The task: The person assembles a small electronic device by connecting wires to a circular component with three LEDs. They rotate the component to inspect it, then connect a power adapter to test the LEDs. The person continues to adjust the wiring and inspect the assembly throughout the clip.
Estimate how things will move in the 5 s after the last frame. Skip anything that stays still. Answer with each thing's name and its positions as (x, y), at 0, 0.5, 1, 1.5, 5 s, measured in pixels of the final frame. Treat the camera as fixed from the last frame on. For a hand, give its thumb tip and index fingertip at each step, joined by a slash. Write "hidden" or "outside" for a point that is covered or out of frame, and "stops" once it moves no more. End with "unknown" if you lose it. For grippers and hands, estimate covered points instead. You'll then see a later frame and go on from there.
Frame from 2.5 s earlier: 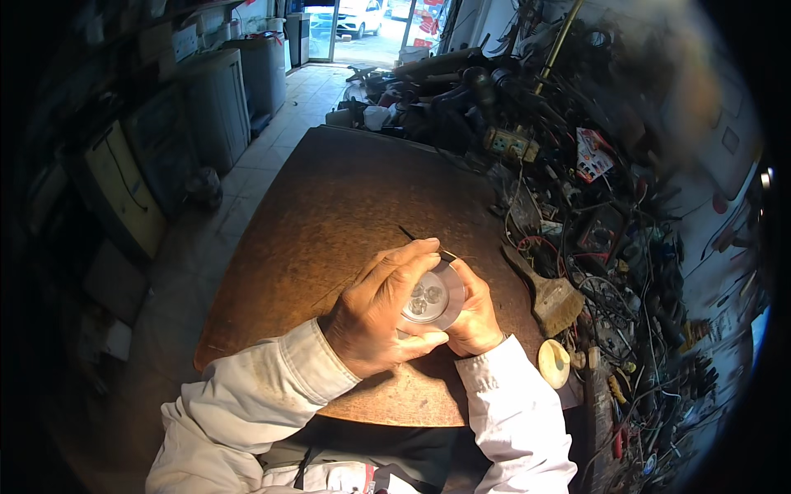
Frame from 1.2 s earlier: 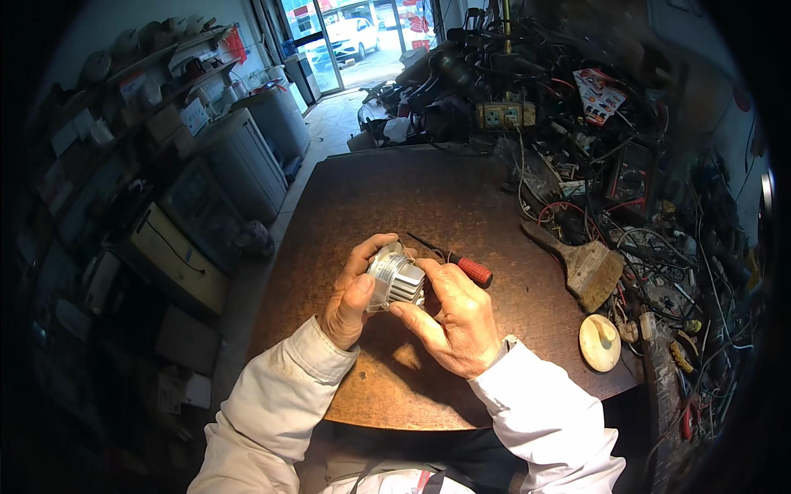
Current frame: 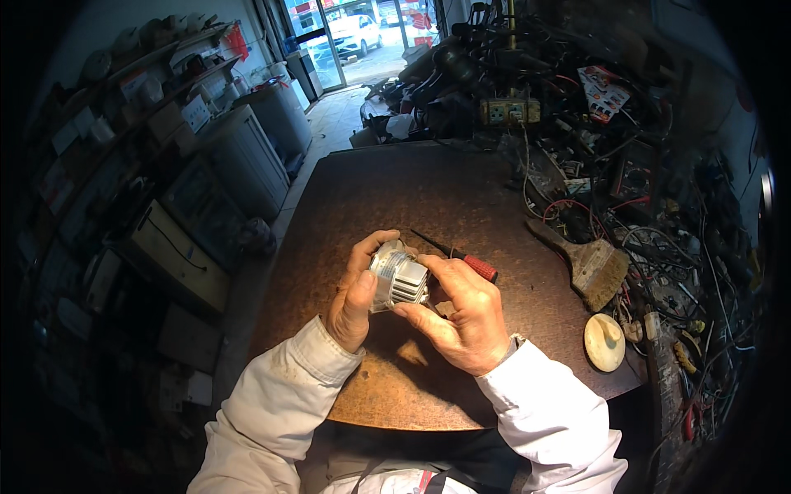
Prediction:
round silver LED downlight: (398, 277) (397, 278) (395, 276) (397, 278) (440, 445)
left hand: (370, 273)/(391, 232) (369, 269)/(391, 232) (369, 252)/(397, 234) (376, 263)/(396, 235) (429, 476)/(406, 413)
right hand: (398, 307)/(418, 257) (396, 310)/(418, 260) (406, 306)/(418, 262) (405, 310)/(417, 265) (425, 457)/(449, 420)

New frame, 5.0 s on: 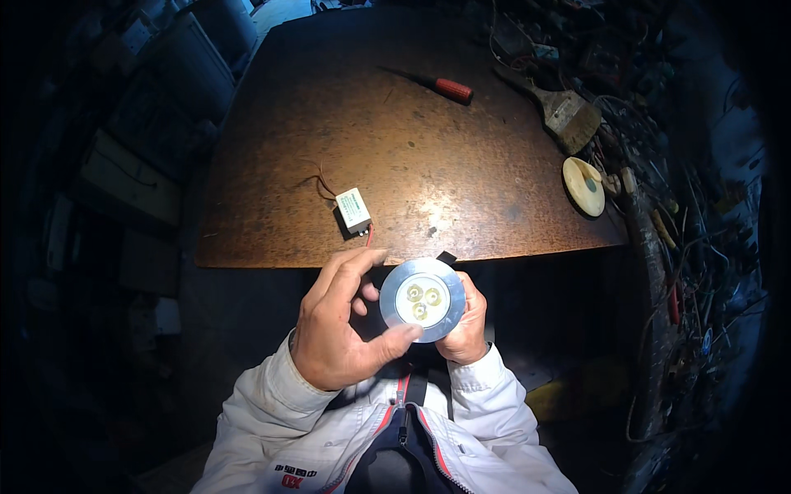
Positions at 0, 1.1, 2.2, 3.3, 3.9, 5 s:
round silver LED downlight: (423, 300) (421, 305) (418, 306) (416, 306) (372, 266) (336, 262)
left hand: (419, 335)/(382, 256) (433, 348)/(402, 257) (430, 353)/(405, 258) (437, 359)/(410, 269) (330, 304)/(361, 225) (300, 260)/(338, 213)
right hand: (406, 321)/(427, 274) (406, 331)/(427, 284) (404, 334)/(429, 284) (404, 332)/(429, 285) (364, 309)/(407, 246) (343, 303)/(364, 244)

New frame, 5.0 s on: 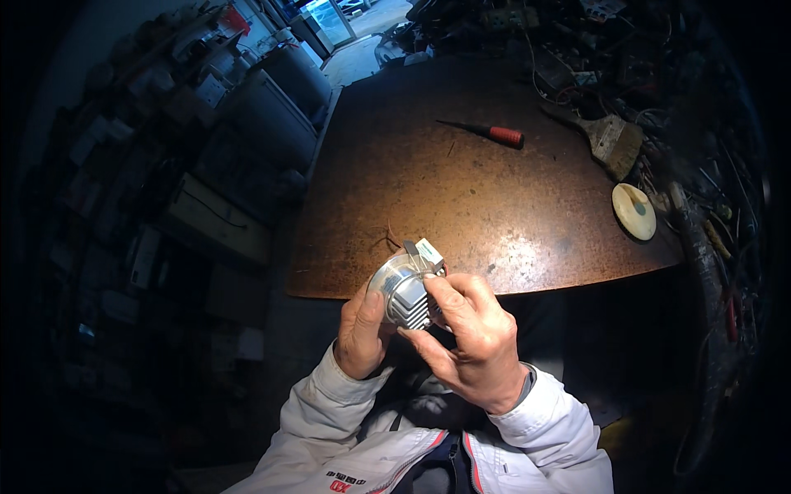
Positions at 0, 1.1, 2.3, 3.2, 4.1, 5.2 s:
left hand: (375, 291)/(410, 254) (391, 300)/(413, 262) stops
right hand: (410, 328)/(427, 279) (413, 330)/(431, 283) (410, 329)/(437, 277) (410, 326)/(439, 278) (416, 330)/(444, 282) (432, 327)/(441, 287)

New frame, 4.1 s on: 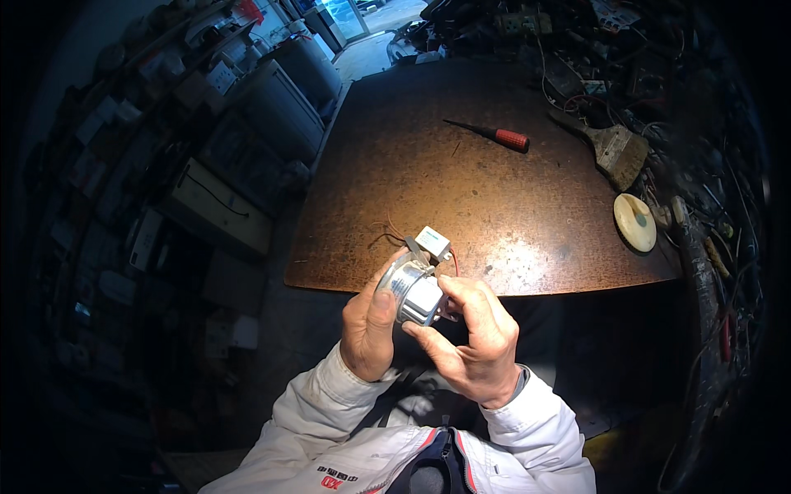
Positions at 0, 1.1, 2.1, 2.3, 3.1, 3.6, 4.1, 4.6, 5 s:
round silver LED downlight: (412, 291) (413, 294) (412, 294) (410, 293) (451, 308) (448, 313) (453, 315) (462, 340) (462, 335)
left hand: (384, 291)/(406, 248) (387, 289)/(410, 254) (387, 287)/(412, 258) (388, 290)/(405, 253) (485, 336)/(418, 257) (475, 339)/(418, 262) (455, 349)/(424, 266) (444, 339)/(442, 309) (443, 329)/(443, 304)
right hand: (410, 326)/(441, 279) (426, 324)/(437, 284) (426, 322)/(420, 304) (428, 316)/(424, 299) (438, 320)/(473, 278) (426, 340)/(454, 280) (438, 339)/(447, 290) (447, 357)/(460, 307) (458, 360)/(465, 304)

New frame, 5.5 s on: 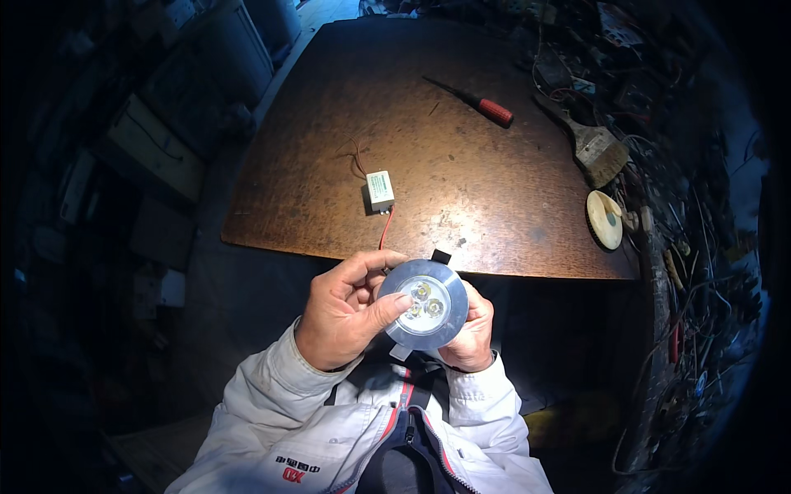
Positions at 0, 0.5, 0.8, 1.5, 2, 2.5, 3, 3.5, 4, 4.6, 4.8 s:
round silver LED downlight: (423, 305) (418, 277) (407, 271) (417, 279) (429, 282) (410, 284) (393, 281) (376, 280) (366, 276) (362, 268) (364, 268)
white LED driver box with wires: (379, 190) (379, 190) (379, 190) (379, 190) (379, 190) (379, 190) (379, 190) (379, 190) (379, 190) (379, 190) (421, 188)
left hand: (408, 301)/(406, 259) (420, 333)/(416, 263) (387, 304)/(393, 248) (414, 330)/(440, 289) (403, 320)/(420, 282) (384, 309)/(394, 264) (364, 308)/(373, 255) (347, 293)/(352, 238) (334, 279)/(355, 242) (326, 266)/(351, 244) (330, 269)/(357, 241)
right hand: (425, 337)/(428, 273) (409, 322)/(432, 259) (390, 309)/(423, 251) (415, 322)/(434, 255) (405, 327)/(443, 266) (393, 311)/(440, 269) (397, 313)/(432, 268) (388, 310)/(409, 277) (368, 317)/(405, 267) (385, 311)/(391, 266) (385, 313)/(388, 273)

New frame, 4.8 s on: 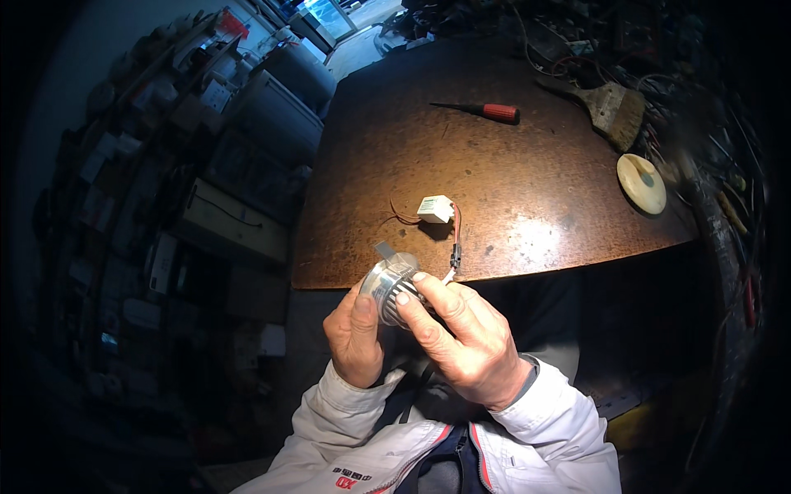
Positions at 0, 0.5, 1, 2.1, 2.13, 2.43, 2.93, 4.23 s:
white LED driver box with wires: (435, 210) (456, 207) (460, 211) (469, 213) (469, 212) (472, 207) (480, 223) (525, 374)
left hand: (362, 294)/(391, 269) (356, 303)/(375, 265) (355, 318)/(376, 282) (356, 314)/(374, 277) (357, 313)/(374, 276) (355, 313)/(373, 276) (356, 306)/(376, 279) (358, 304)/(382, 278)
right hand: (419, 326)/(403, 290) (425, 312)/(424, 290) (385, 334)/(425, 289) (399, 338)/(417, 293) (400, 338)/(417, 292) (396, 335)/(414, 279) (398, 332)/(410, 289) (412, 334)/(406, 287)

